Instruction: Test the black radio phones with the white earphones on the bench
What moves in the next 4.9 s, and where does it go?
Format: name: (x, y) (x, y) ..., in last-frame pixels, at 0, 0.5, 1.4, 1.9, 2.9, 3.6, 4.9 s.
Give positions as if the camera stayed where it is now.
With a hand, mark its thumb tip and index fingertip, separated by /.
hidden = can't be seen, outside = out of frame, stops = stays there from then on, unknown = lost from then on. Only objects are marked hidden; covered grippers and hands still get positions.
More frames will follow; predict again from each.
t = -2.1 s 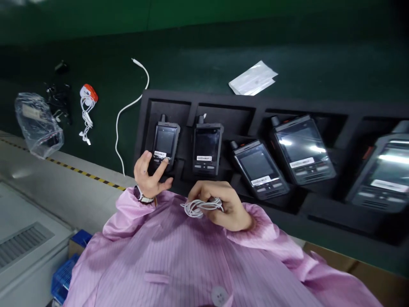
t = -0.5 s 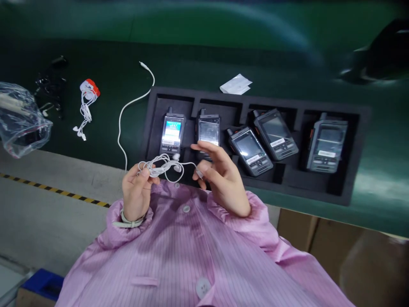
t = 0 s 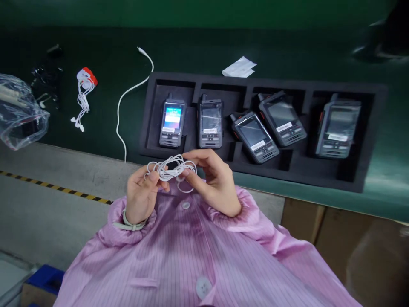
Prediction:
white wired earphones: (171, 168) (174, 174) (173, 171) (172, 174) (180, 172) (184, 177) (180, 188)
left hand: (157, 171)/(163, 170) (156, 173)/(165, 174) (177, 179)/(177, 173) (182, 179)/(180, 178) (183, 183)/(184, 185) (169, 181)/(174, 178) (184, 183)/(176, 183)
right hand: (181, 170)/(181, 158) (191, 176)/(185, 173) (186, 188)/(187, 181) (183, 184)/(181, 183) (182, 177)/(179, 166) (196, 173)/(200, 174) (192, 189)/(192, 184)

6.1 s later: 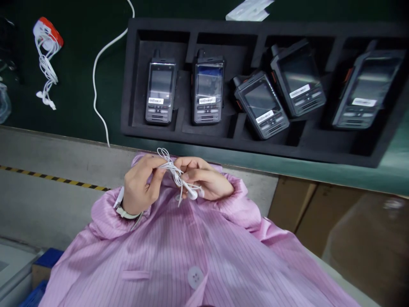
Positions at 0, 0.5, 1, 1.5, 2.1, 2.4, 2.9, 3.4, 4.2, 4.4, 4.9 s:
white wired earphones: (175, 173) (173, 165) (170, 168) (165, 156) (172, 153) (169, 147) (170, 148) (166, 146) (167, 151) (169, 149) (173, 151)
left hand: (164, 168)/(169, 167) (172, 165)/(164, 168) (168, 163)/(163, 167) (168, 161)/(156, 166) (169, 158)/(162, 160) (172, 156)/(164, 151) (172, 158)/(160, 158) (171, 153)/(159, 149) (158, 159)/(157, 146) (169, 156)/(159, 145) (171, 158)/(164, 145)
right hand: (179, 178)/(176, 175) (183, 164)/(180, 159) (187, 166)/(186, 160) (168, 172)/(170, 167) (185, 156)/(183, 157) (178, 159)/(177, 158) (181, 154)/(184, 145) (181, 155)/(175, 152) (182, 155)/(184, 140) (183, 155)/(187, 138) (193, 147)/(198, 144)

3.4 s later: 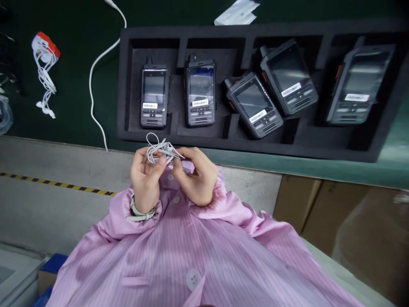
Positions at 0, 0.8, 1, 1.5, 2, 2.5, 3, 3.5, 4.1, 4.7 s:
white wired earphones: (161, 150) (163, 155) (164, 153) (168, 154) (173, 162) (163, 174) (164, 174) (162, 174) (163, 179) (170, 204)
left hand: (166, 156)/(155, 153) (154, 163)/(153, 150) (164, 160)/(155, 149) (167, 162)/(160, 149) (152, 162)/(160, 165) (152, 170)/(159, 175) (154, 164)/(148, 172) (170, 186)/(161, 162) (147, 173)/(152, 168) (159, 212)/(165, 204)
right hand: (176, 158)/(170, 156) (177, 158)/(178, 144) (179, 158)/(181, 142) (187, 150)/(192, 147) (193, 160)/(186, 146) (170, 178)/(167, 173) (171, 186)/(179, 185) (168, 177)/(174, 181) (190, 188)/(196, 190) (184, 201)/(171, 189)

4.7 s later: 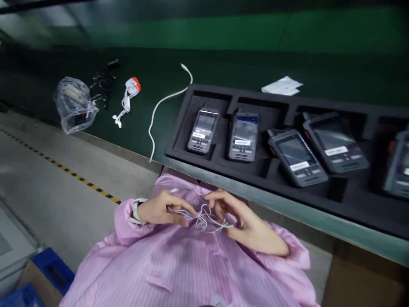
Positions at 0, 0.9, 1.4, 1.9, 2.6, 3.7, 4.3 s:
white wired earphones: (203, 218) (162, 173) (164, 179) (166, 187) (208, 195) (201, 194) (211, 188)
left hand: (192, 221)/(197, 217) (142, 160)/(143, 159) unknown
right hand: (216, 222)/(207, 204) (206, 191)/(205, 182) (185, 198)/(192, 168) (196, 177)/(190, 180) (231, 177)/(227, 186) (211, 187)/(204, 189) (228, 179)/(224, 171)

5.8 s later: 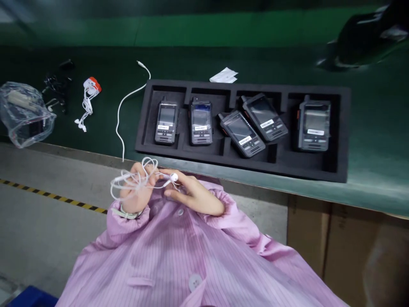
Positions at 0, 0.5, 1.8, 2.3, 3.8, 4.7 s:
white wired earphones: (144, 177) (135, 163) (161, 178) (151, 177) (162, 182) (157, 177)
left hand: (138, 176)/(144, 182) (95, 162)/(119, 163) (145, 167)/(153, 169) (136, 164)/(144, 159) (162, 186)/(166, 163) (141, 169)/(147, 166)
right hand: (166, 198)/(157, 174) (203, 163)/(195, 171) (187, 181)/(189, 191) (186, 190)/(181, 171) (160, 178)/(163, 179) (179, 179)/(170, 171)

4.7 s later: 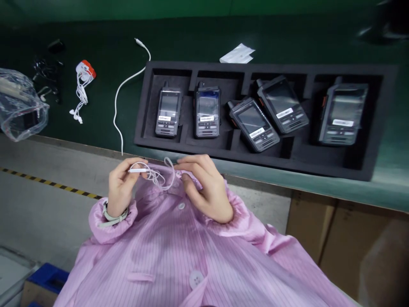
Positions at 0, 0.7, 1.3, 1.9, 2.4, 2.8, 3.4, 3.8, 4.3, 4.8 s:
white wired earphones: (156, 174) (159, 167) (160, 175) (180, 176) (190, 173) (197, 173) (191, 168) (195, 175) (177, 169) (177, 180)
left hand: (139, 166)/(145, 162) (119, 155)/(132, 168) (153, 159)/(136, 134) (177, 164)/(171, 146) (175, 165)/(185, 159) (189, 183)/(189, 169) (151, 167)/(147, 173) (192, 190)/(191, 182) (163, 173)/(168, 171) (175, 185)/(176, 174)
right hand: (179, 176)/(171, 168) (175, 164)/(171, 167) (177, 187)/(180, 186) (199, 181)/(195, 167) (194, 165)/(194, 166) (213, 153)/(217, 157) (252, 152)/(246, 159) (214, 168)/(222, 148) (199, 180)/(205, 155) (176, 182)/(180, 162)

